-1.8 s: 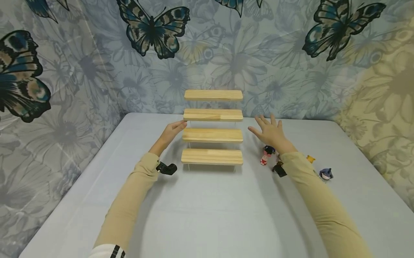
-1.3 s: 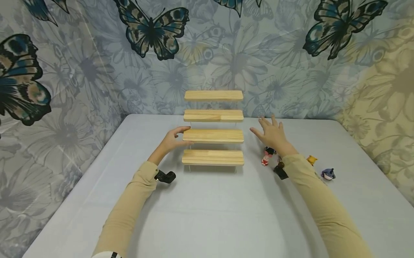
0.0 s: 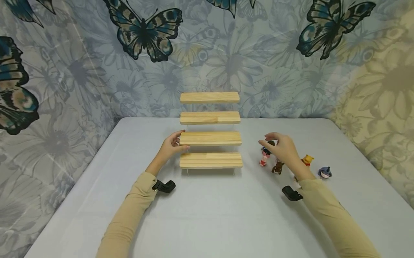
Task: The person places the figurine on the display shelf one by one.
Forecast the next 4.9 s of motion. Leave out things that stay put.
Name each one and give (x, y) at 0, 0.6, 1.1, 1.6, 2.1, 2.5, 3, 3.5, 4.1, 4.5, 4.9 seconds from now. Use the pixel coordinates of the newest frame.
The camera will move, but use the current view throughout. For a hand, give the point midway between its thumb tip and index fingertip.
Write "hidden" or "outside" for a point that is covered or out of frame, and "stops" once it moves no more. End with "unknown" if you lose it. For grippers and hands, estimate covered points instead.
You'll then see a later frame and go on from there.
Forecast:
pink Piglet figurine: (264, 160) (264, 160) (264, 160) (263, 160) (263, 160) (263, 159) (265, 152) (266, 142) (268, 131) (265, 127) (261, 125)
right hand: (268, 139) (271, 153) (271, 158) (270, 159) (271, 159) (272, 156) (275, 150) (274, 139) (278, 129) (275, 123) (271, 121)

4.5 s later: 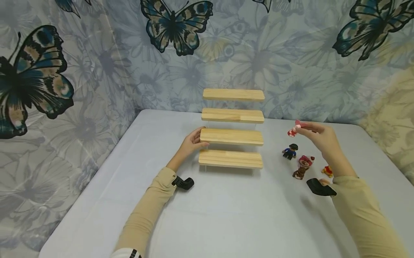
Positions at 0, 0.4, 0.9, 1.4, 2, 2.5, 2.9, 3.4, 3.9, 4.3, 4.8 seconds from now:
pink Piglet figurine: (294, 130) (291, 127) (286, 119) (277, 109) (262, 101) (248, 94) (242, 91) (232, 87) (220, 84) (214, 87) (211, 87)
right hand: (304, 126) (300, 124) (294, 115) (285, 105) (269, 97) (255, 90) (249, 87) (237, 83) (226, 79) (221, 82) (217, 83)

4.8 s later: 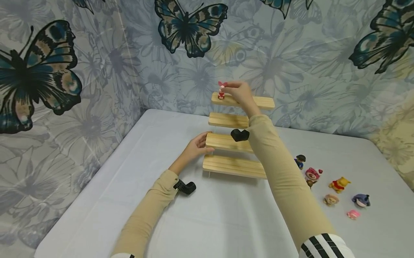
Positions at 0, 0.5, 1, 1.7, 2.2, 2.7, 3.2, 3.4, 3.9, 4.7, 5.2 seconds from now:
right hand: (227, 87) (227, 87) (227, 86) (233, 85) (236, 87) (237, 90) (241, 98) (244, 100) (249, 108) (263, 125) (274, 132)

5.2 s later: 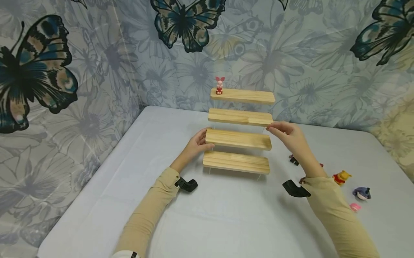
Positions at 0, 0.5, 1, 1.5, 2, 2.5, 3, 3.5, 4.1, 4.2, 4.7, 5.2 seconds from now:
brown horned animal figurine: (303, 180) (303, 180) (303, 180) (303, 180) (303, 180) (303, 180) (303, 180) (307, 179) (307, 179) (308, 178) (305, 171) (302, 161)
right hand: (274, 127) (286, 134) (298, 145) (307, 155) (312, 164) (313, 170) (312, 176) (312, 177) (312, 176) (313, 175) (311, 166) (308, 156)

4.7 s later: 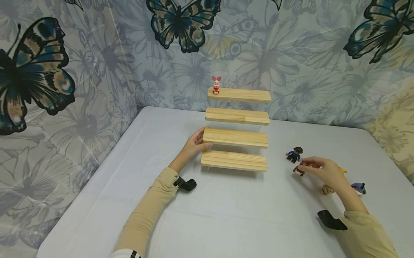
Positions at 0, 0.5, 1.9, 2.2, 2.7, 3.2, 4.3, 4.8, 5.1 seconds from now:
brown horned animal figurine: (301, 168) (298, 159) (291, 139) (289, 135) (286, 126) (278, 118) (262, 98) (252, 94) (246, 91)
right hand: (308, 163) (304, 154) (301, 136) (299, 130) (294, 120) (286, 113) (269, 94) (259, 88) (251, 84)

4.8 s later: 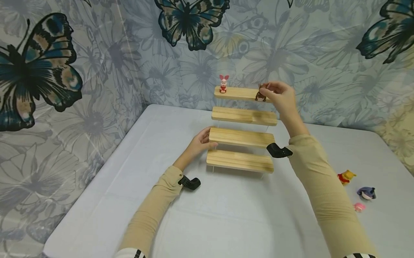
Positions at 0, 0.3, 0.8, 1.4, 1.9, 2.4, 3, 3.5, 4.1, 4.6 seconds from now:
brown horned animal figurine: (261, 94) (254, 90) (244, 88) (239, 87) stops
right hand: (268, 87) (260, 83) (250, 80) (245, 78) (243, 78) (243, 79) (243, 79) (244, 79) stops

